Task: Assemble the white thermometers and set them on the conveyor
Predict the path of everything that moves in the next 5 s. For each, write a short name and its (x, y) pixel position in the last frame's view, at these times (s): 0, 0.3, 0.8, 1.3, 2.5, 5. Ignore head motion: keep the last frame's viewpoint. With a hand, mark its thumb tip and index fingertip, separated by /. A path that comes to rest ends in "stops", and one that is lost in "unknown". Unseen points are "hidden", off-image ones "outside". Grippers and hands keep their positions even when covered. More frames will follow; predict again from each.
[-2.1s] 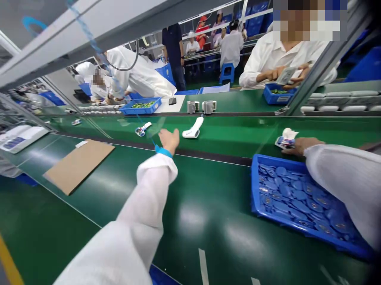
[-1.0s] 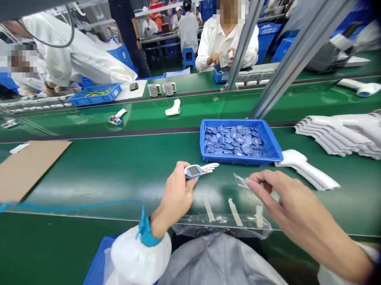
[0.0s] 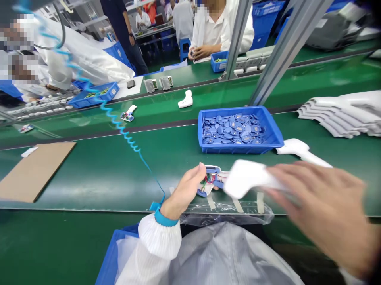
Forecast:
white thermometer body: (213, 180) (214, 184) (207, 184) (205, 182) (197, 156) (166, 102)
white thermometer body: (128, 113) (128, 113) (128, 113) (128, 113) (128, 113) (180, 89)
white thermometer cover shell: (257, 168) (217, 188) hidden hidden hidden hidden
left hand: (206, 163)/(219, 174) (220, 185)/(216, 179) (217, 188)/(216, 181) (213, 187)/(206, 182) (204, 160)/(205, 154) (170, 116)/(167, 121)

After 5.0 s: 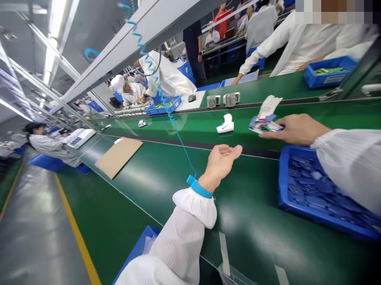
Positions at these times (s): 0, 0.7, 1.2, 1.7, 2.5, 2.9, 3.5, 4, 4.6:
white thermometer body: (265, 119) outside outside outside (245, 220) (252, 227) (236, 212) (268, 246) (303, 279)
white thermometer cover shell: hidden hidden hidden outside (344, 260) (331, 267) (337, 269) outside (297, 279)
left hand: (239, 147)/(232, 149) (312, 280)/(312, 272) (331, 284)/(308, 262) (295, 238)/(314, 263) (238, 209)/(240, 208) (238, 202)/(246, 209) (225, 198)/(231, 199) (249, 214)/(264, 229) outside/(289, 258)
right hand: (254, 131)/(273, 136) outside outside outside (355, 284)/outside outside outside outside outside/(295, 255)

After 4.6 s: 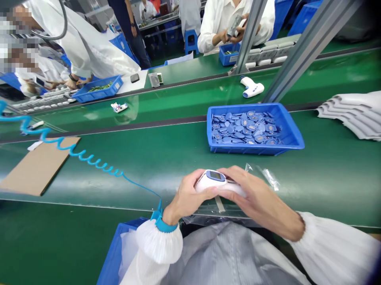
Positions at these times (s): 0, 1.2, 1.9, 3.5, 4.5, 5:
white thermometer body: (217, 181) (201, 201) (205, 218) (198, 146) (237, 164) (266, 173)
left hand: (221, 189)/(216, 179) (226, 195)/(213, 183) (199, 209)/(199, 186) unknown
right hand: (221, 188)/(217, 175) (209, 158)/(216, 181) (220, 201)/(211, 216) (212, 156)/(209, 157) (249, 137)/(245, 135) (255, 170)/(241, 166)

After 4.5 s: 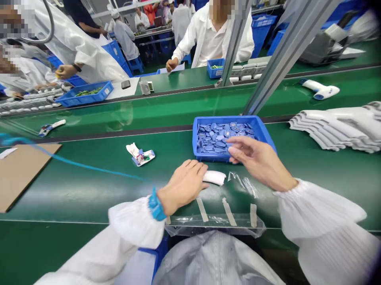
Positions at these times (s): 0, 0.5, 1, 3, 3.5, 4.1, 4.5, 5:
white thermometer body: (212, 177) (213, 183) (215, 182) (171, 106) stops
white thermometer body: (141, 155) (141, 155) (141, 155) (133, 155) (149, 187) (175, 176) (179, 177) (191, 186)
small stack of white cover shells: hidden hidden hidden hidden hidden hidden (324, 124) (288, 135)
clear protective film: hidden hidden hidden hidden hidden (228, 183) (235, 175) (235, 175)
left hand: (208, 183)/(204, 173) (210, 192)/(208, 190) (217, 188)/(213, 187) unknown
right hand: (227, 149)/(225, 146) (229, 183)/(219, 177) (221, 184)/(212, 177) (147, 164)/(147, 154) (171, 186)/(168, 182) (229, 192)/(235, 196) (310, 140)/(320, 139) (286, 137)/(304, 139)

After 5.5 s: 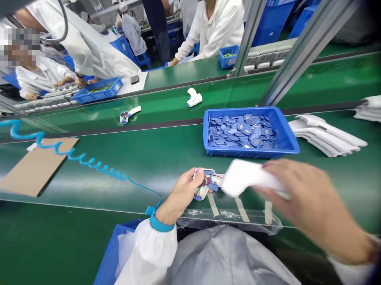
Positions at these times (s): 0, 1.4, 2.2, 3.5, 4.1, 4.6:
white thermometer body: (207, 182) (205, 191) (207, 186) (207, 174) (206, 181) (200, 183)
white thermometer body: (129, 115) (129, 115) (129, 115) (167, 113) (157, 145) (157, 145)
left hand: (206, 167)/(211, 178) (217, 196)/(217, 185) (218, 191)/(215, 181) (162, 121)/(157, 118) (212, 194)/(203, 187) (207, 194)/(203, 193)
right hand: (262, 188)/(265, 173) (202, 163)/(214, 186) (211, 156)/(217, 180) (215, 174)/(218, 165) (204, 187)/(206, 175) (204, 157)/(207, 165)

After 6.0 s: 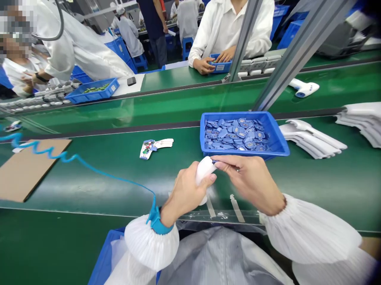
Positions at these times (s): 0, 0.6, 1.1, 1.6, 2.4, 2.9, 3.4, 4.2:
white thermometer body: (205, 171) (214, 175) (223, 178) (215, 198) (164, 177) (134, 110) stops
white thermometer body: (154, 146) (154, 146) (154, 146) (154, 146) (154, 146) (159, 153) (202, 183) (217, 189)
left hand: (213, 174)/(203, 178) (220, 180)/(213, 181) (224, 179)/(219, 177) (203, 170)/(196, 189) (160, 158)/(153, 169) (158, 152)/(155, 154) (208, 188)/(206, 181) (217, 184)/(213, 183)
right hand: (217, 161)/(210, 160) (224, 170)/(221, 167) (226, 175)/(218, 168) (210, 202)/(208, 201) (190, 170)/(189, 163) (171, 158)/(171, 152) (209, 181)/(208, 185) unknown

